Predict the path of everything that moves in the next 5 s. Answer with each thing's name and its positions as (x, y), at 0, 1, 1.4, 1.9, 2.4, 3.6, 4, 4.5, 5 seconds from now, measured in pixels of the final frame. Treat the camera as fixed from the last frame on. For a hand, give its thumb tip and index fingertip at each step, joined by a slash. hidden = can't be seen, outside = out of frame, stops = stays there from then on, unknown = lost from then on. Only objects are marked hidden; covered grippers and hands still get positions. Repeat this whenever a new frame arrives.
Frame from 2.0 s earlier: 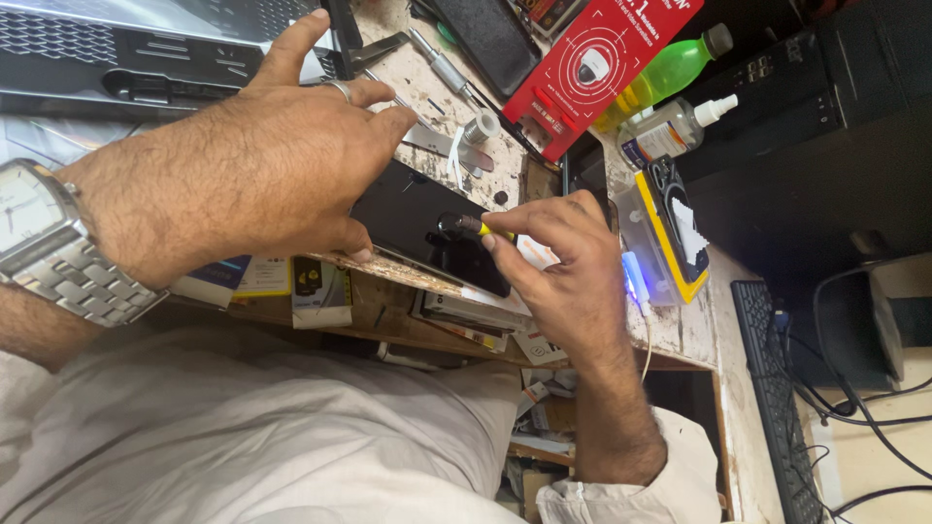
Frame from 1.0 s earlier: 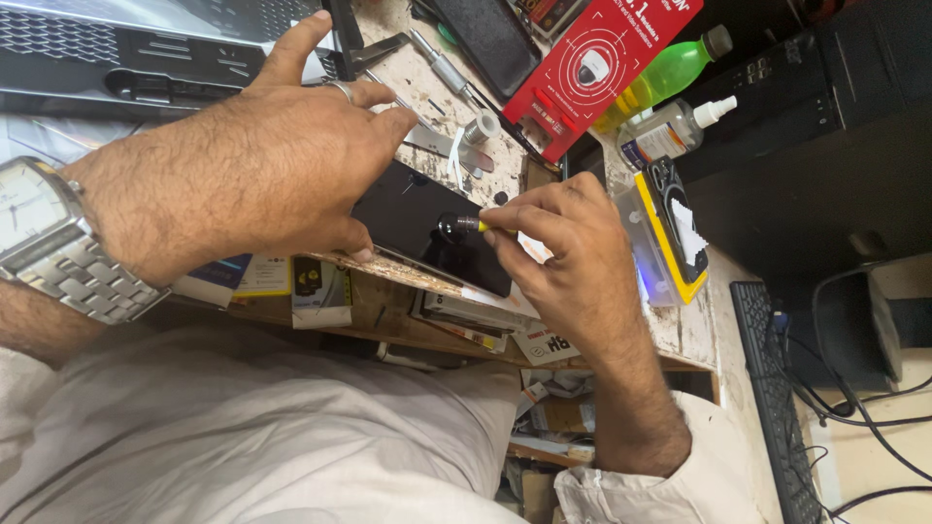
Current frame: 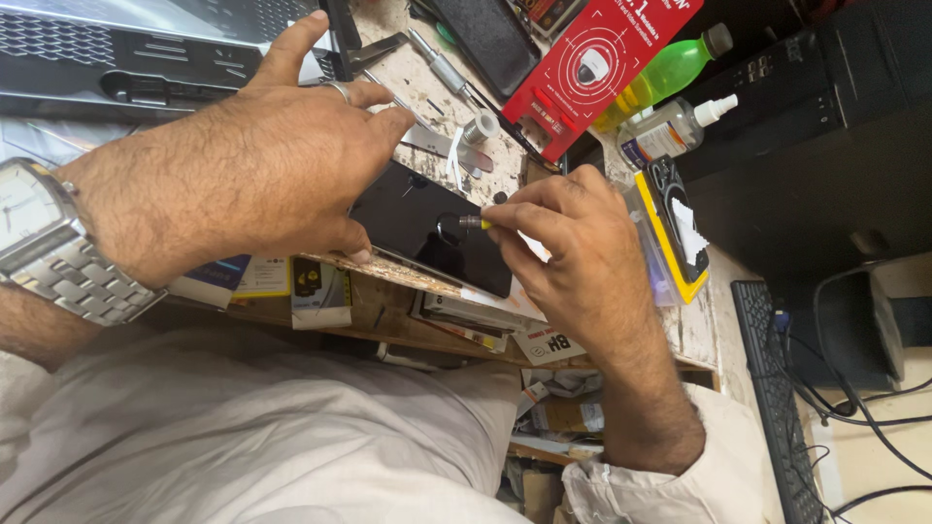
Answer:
small yellow glue vial: (482, 223) (481, 217) (490, 210) (483, 218) (493, 209) (473, 171) stops
left hand: (352, 247)/(387, 107) (349, 246)/(382, 110) (349, 250)/(383, 111) (346, 247)/(383, 110) (348, 247)/(380, 111) (343, 249)/(386, 122) (283, 168)/(309, 66) (126, 56)/outside unknown
right hand: (494, 233)/(490, 214) (498, 229)/(494, 207) (504, 221)/(502, 200) (500, 230)/(495, 206) (510, 226)/(507, 205) (575, 201)/(574, 178) (591, 188)/(597, 161) (566, 199)/(577, 164) (606, 186)/(666, 129)

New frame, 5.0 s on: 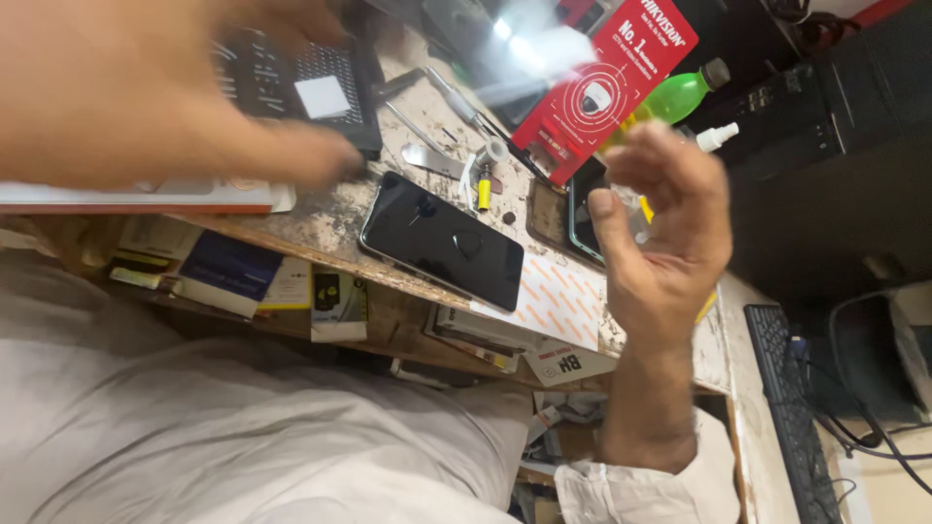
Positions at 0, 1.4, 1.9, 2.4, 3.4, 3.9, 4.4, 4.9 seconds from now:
clear glass screen protector: hidden (436, 148) (444, 168) (433, 169) (427, 173) (423, 174) stops
right hand: (593, 197)/(641, 146) (486, 308)/(512, 206) (483, 307)/(517, 199) (482, 304)/(521, 201) (481, 307)/(516, 208) stops

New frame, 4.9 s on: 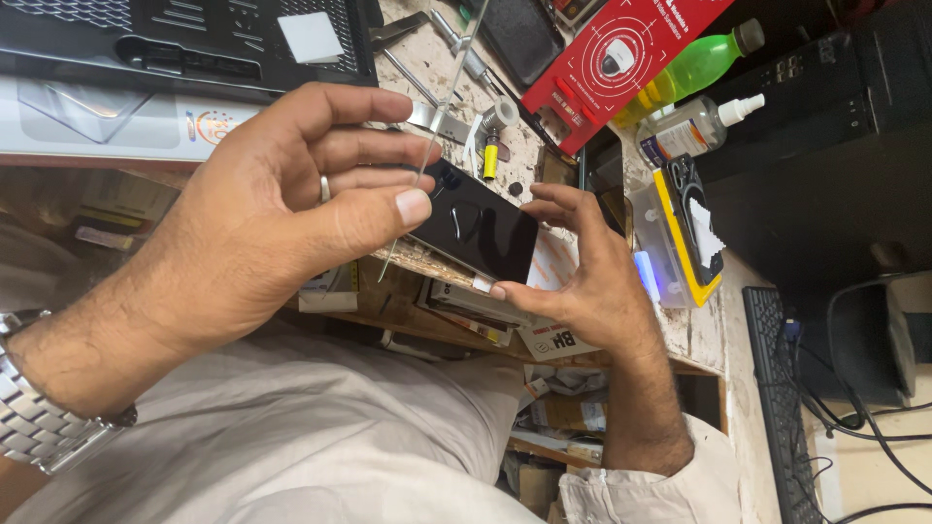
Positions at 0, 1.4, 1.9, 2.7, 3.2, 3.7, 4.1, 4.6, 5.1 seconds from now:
black smartphone with silver edge: (459, 220) (457, 217) (453, 209) (445, 202) (488, 230) (492, 231) (491, 230) (485, 232) (483, 226)
clear glass screen protector: (437, 131) (469, 132) outside hidden hidden hidden hidden hidden hidden
left hand: (401, 206)/(400, 110) (413, 244)/(412, 134) (384, 105)/outside (253, 101)/outside (460, 279)/(477, 189) (457, 267)/(475, 185) (460, 270)/(476, 184) (457, 276)/(482, 169) (457, 270)/(479, 168)
right hand: (493, 292)/(540, 187) (491, 292)/(538, 188) (496, 292)/(540, 190) (495, 290)/(544, 186) (488, 292)/(545, 180) (563, 263)/(602, 219) (548, 315)/(606, 264) (531, 318)/(559, 292) (580, 296)/(630, 276)

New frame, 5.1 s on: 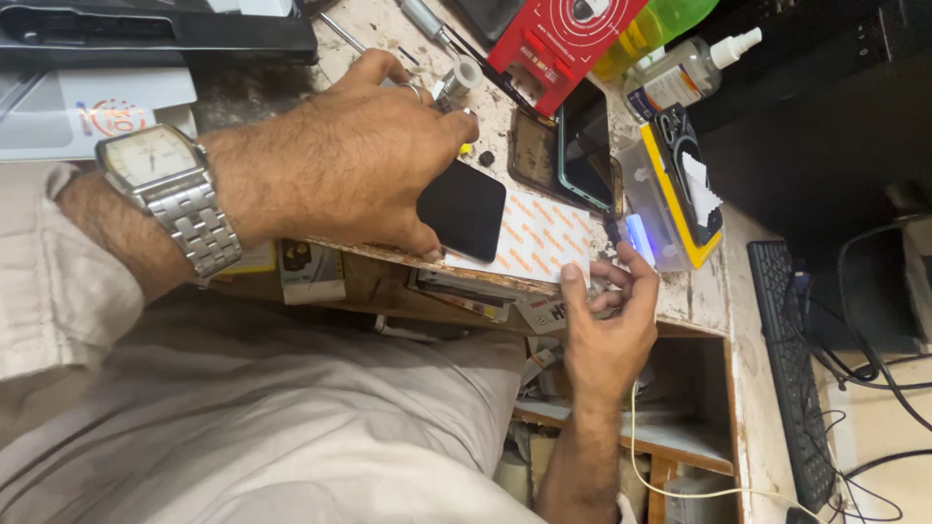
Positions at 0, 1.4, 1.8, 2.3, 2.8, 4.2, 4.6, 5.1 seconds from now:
black smartphone with silver edge: (453, 207) (451, 210) (451, 210) (448, 208) (421, 190) stops
white paper with orange print: (543, 239) (520, 249) (523, 231) (520, 243) stops
left hand: (429, 255)/(445, 146) (422, 253)/(444, 143) (420, 255)/(440, 143) (413, 249)/(438, 138) (394, 241)/(438, 102) outside outside outside
right hand: (569, 274)/(621, 250) (541, 273)/(530, 216) (503, 279)/(501, 230) (497, 292)/(538, 249) (502, 280)/(562, 232) (558, 267)/(633, 224) (574, 269)/(647, 229) (552, 272)/(619, 224)

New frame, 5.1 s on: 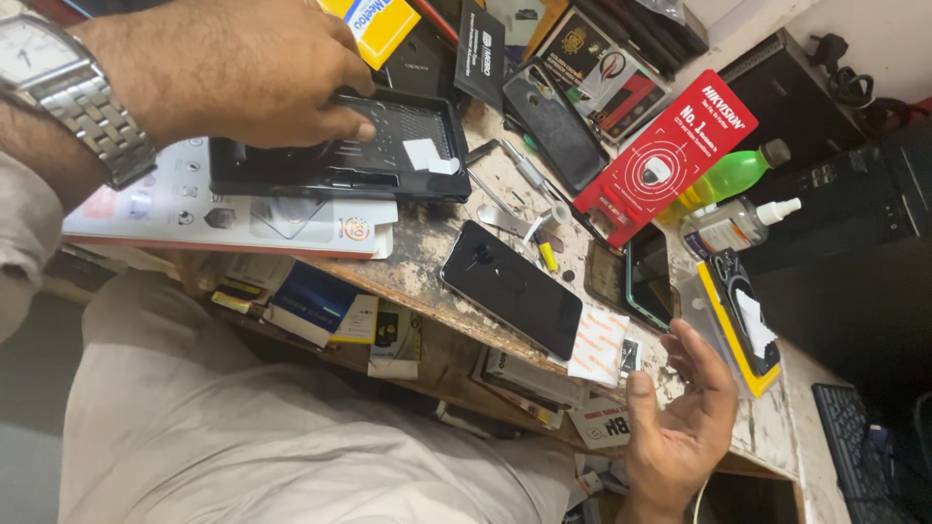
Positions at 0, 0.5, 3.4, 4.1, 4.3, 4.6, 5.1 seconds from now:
clear glass screen protector: (379, 128) (379, 148) hidden (529, 375) (525, 388) (529, 431) (540, 373)
black plastic tray: (338, 147) (342, 154) (372, 142) stops
white UV glass box: (197, 204) (197, 204) (118, 156) (260, 198) stops
clear backing film with blue tab: hidden hidden hidden (572, 281) (572, 304) (586, 310) (561, 333)
left hand: (359, 135)/(340, 97) (367, 187)/(345, 116) (327, 68)/(403, 85) (496, 340)/(546, 368) (511, 365)/(547, 378) (533, 404)/(556, 377) (532, 353)/(574, 334)
right hand: (633, 370)/(694, 335) (594, 356)/(637, 310) unknown

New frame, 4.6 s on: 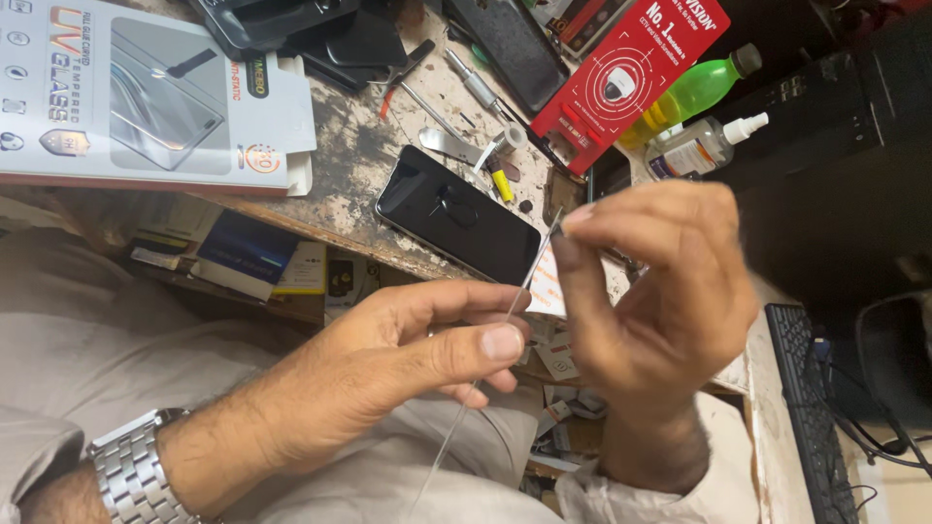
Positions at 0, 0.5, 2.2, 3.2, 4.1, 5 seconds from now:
clear glass screen protector: (485, 364) (498, 298) (394, 183) (644, 298) (474, 227) (473, 225)
clear backing film with blue tab: (553, 230) (525, 258) hidden hidden hidden hidden
left hand: (493, 335)/(524, 308) (488, 277)/(541, 259) (411, 190)/(478, 55) (564, 275)/(654, 206) (393, 247)/(440, 116) (396, 246)/(433, 132)
right hand: (556, 226)/(586, 221) (513, 283)/(546, 277) unknown

